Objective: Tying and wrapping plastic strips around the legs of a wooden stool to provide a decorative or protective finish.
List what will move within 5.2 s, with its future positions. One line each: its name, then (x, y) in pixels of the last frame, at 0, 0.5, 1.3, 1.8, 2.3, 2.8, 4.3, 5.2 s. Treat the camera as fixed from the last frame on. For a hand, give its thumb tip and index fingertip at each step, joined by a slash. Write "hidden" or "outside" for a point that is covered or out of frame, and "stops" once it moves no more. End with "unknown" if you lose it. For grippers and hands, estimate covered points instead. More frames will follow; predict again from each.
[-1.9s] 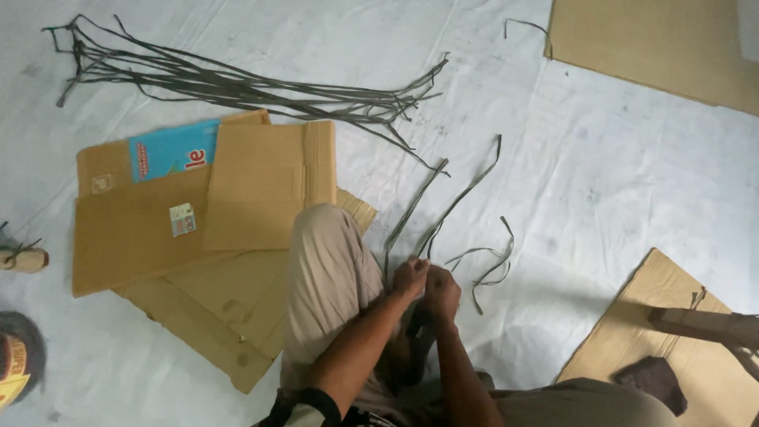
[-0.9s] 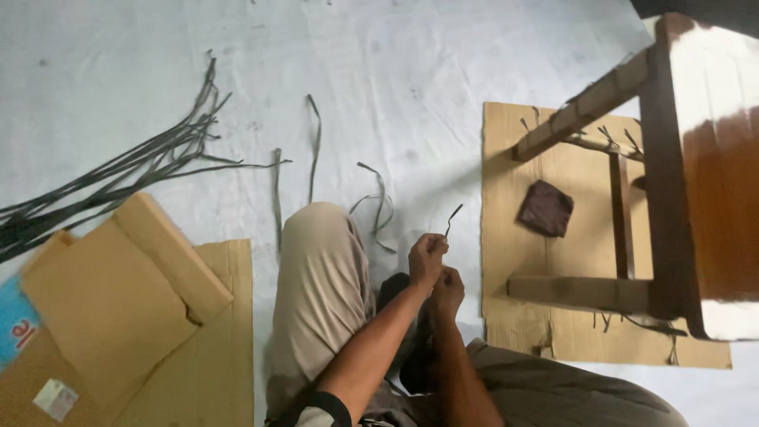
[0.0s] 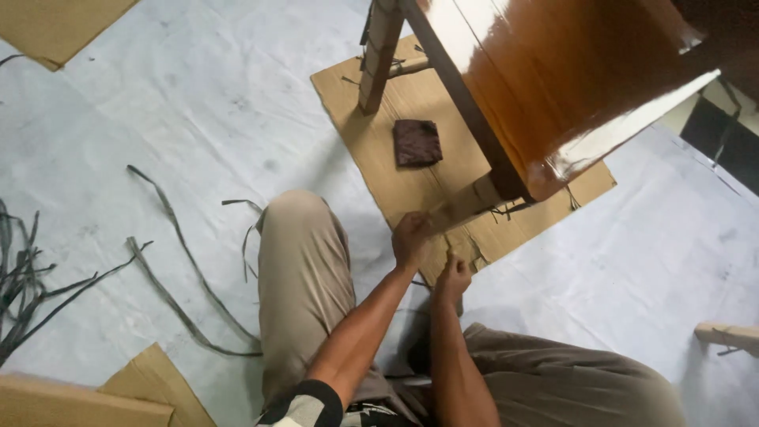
short black plastic strip: (447, 243) (476, 230) (464, 206) (457, 218) (454, 225) (457, 224) (463, 225) (459, 221)
left hand: (430, 221)/(427, 218) (454, 183)/(469, 179) (451, 196)/(447, 195) (447, 214)/(448, 216) (455, 223)/(449, 225) (457, 226)/(455, 220) (459, 226)/(453, 229) (456, 229)/(453, 230)
right hand: (454, 250)/(450, 264) (514, 214)/(508, 221) (496, 207)/(495, 213) (479, 224)/(474, 231) (465, 224)/(462, 230) (465, 228)/(464, 225) (476, 239)/(471, 235) (469, 228)/(466, 222)

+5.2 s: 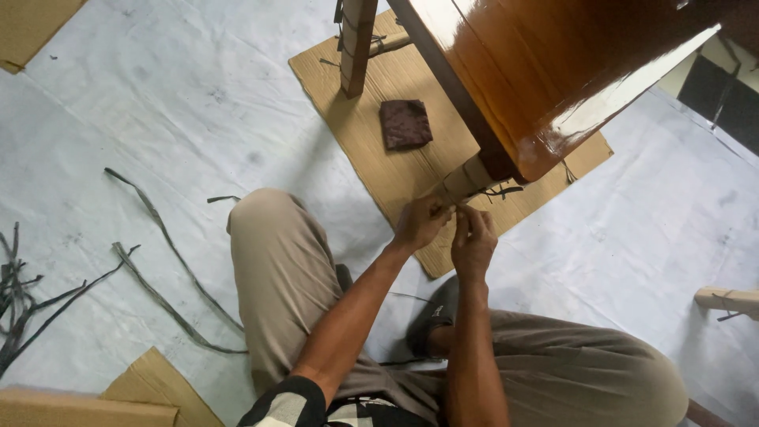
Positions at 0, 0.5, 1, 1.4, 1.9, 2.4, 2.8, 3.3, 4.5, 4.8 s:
left hand: (450, 214)/(446, 214) (445, 199)/(443, 203) (453, 204)/(452, 206) (449, 211)/(450, 205) (450, 212)/(451, 210) (449, 212)/(449, 210) (447, 208)/(447, 209) (447, 211)/(449, 213) (450, 202)/(450, 205) (451, 202)/(449, 202)

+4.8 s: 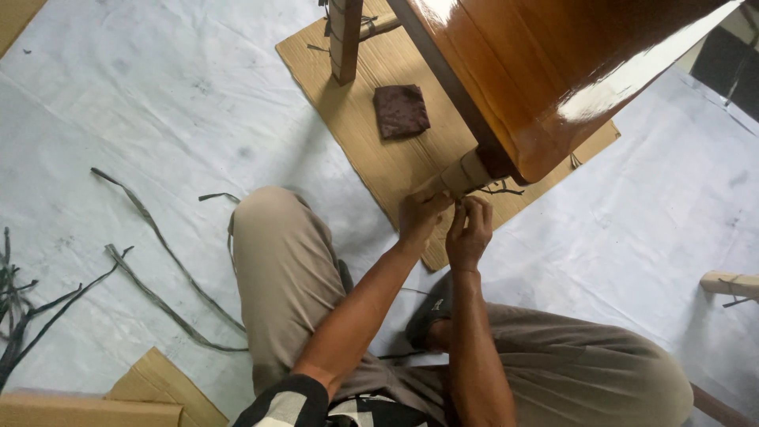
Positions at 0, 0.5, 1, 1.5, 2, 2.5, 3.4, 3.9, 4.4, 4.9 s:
left hand: (450, 194)/(448, 193) (446, 193)/(446, 200) (447, 199)/(448, 195) (446, 196)/(447, 192) (441, 197)/(443, 193) (437, 193)/(436, 188) (435, 184)/(438, 194) stops
right hand: (462, 201)/(460, 202) (458, 201)/(456, 202) (456, 200)/(455, 200) (451, 204)/(447, 199) (451, 204)/(446, 200) (446, 202)/(444, 198) (445, 199)/(445, 203) (446, 200)/(445, 198) (442, 201)/(458, 199) (462, 198)/(464, 199)

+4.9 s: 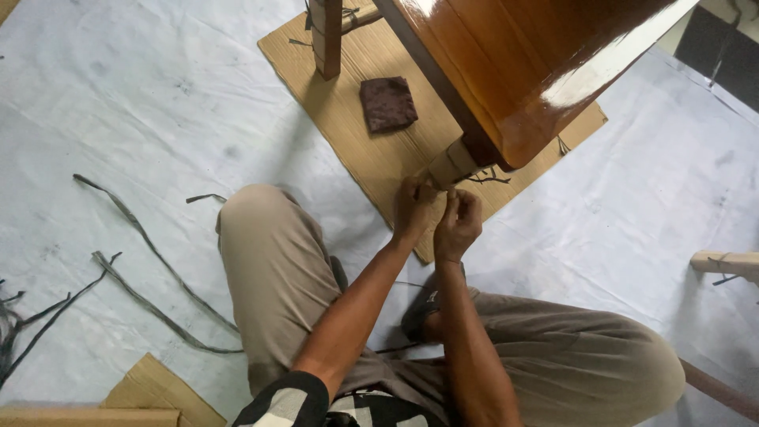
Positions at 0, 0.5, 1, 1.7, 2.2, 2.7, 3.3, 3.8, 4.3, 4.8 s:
short black plastic strip: (441, 190) (446, 192) (445, 188) (453, 181) stops
curled black plastic strip: (208, 197) (208, 197) (208, 197) (208, 197) (208, 197) (208, 197) (208, 197) (208, 197) (226, 238) (248, 274)
long dark plastic strip: (151, 312) (151, 312) (151, 312) (151, 312) (151, 312) (151, 312) (151, 312) (159, 306) (121, 327) (121, 327)
left hand: (428, 182)/(428, 187) (427, 182)/(429, 188) (423, 181)/(425, 186) (393, 205)/(391, 203) (306, 231)/(305, 230) (282, 261)/(273, 258) (205, 311)/(172, 338) (229, 300)/(207, 298) (236, 285)/(218, 279) (264, 253)/(268, 253)
right hand: (455, 192)/(457, 193) (470, 189)/(469, 195) (498, 191)/(496, 197) (410, 231)/(410, 231) (339, 237)/(338, 240) (313, 250)/(316, 248) (299, 258)/(300, 257) (282, 269)/(278, 260) (285, 270)/(280, 255) (283, 270)/(288, 269)

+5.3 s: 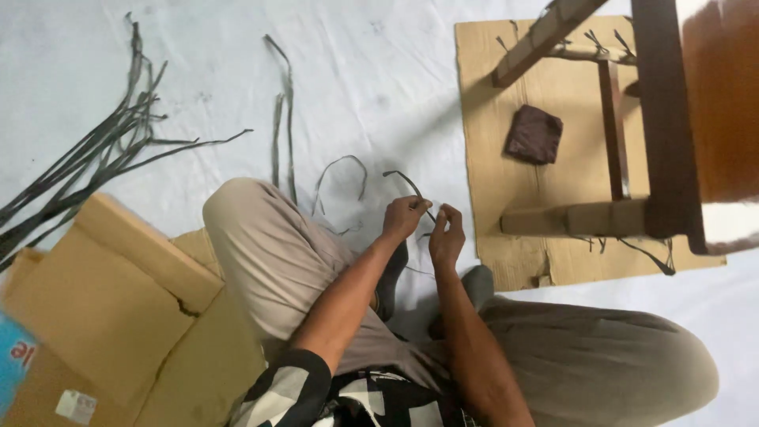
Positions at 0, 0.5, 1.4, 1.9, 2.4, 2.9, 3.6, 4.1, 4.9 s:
curled black plastic strip: (421, 198) (494, 227) (548, 257) (557, 259) (560, 231) (558, 219) (541, 234) (533, 240) (542, 247)
left hand: (429, 204)/(426, 207) (486, 222)/(484, 225) (539, 230)/(541, 215) (566, 234)/(549, 207) (529, 202)/(549, 179) (559, 195)/(557, 196) (512, 217)/(510, 215) (526, 237)/(517, 234) (534, 248)/(520, 244)
right hand: (442, 211)/(443, 205) (505, 252)/(497, 260) (534, 282)/(524, 282) (541, 281)/(541, 279) (594, 234)/(593, 231) (573, 230)/(573, 234) (545, 246)/(538, 246) (532, 240)/(527, 243) (546, 251)/(539, 254)

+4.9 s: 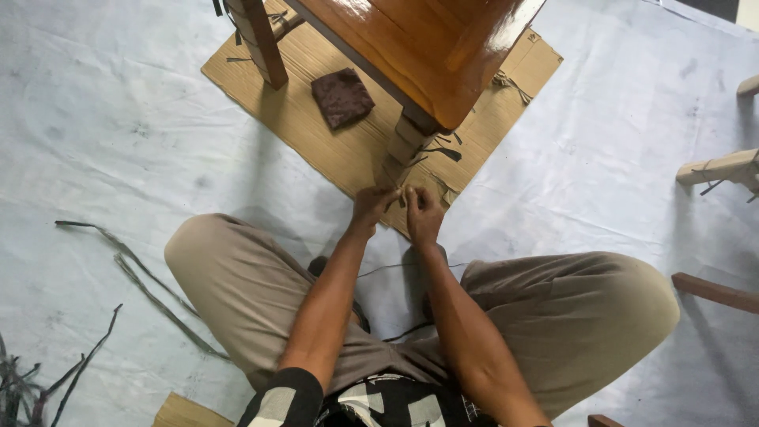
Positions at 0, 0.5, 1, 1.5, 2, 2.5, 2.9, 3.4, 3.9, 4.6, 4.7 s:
left hand: (403, 192)/(392, 198) (398, 207)/(395, 203) (395, 197)/(392, 198) (397, 185)/(390, 187) (393, 184)/(391, 188) (389, 184)/(390, 184) (394, 195)/(396, 194) (391, 188)/(384, 188) (391, 179)/(385, 183) (407, 191)/(404, 191) (406, 190)/(403, 190)

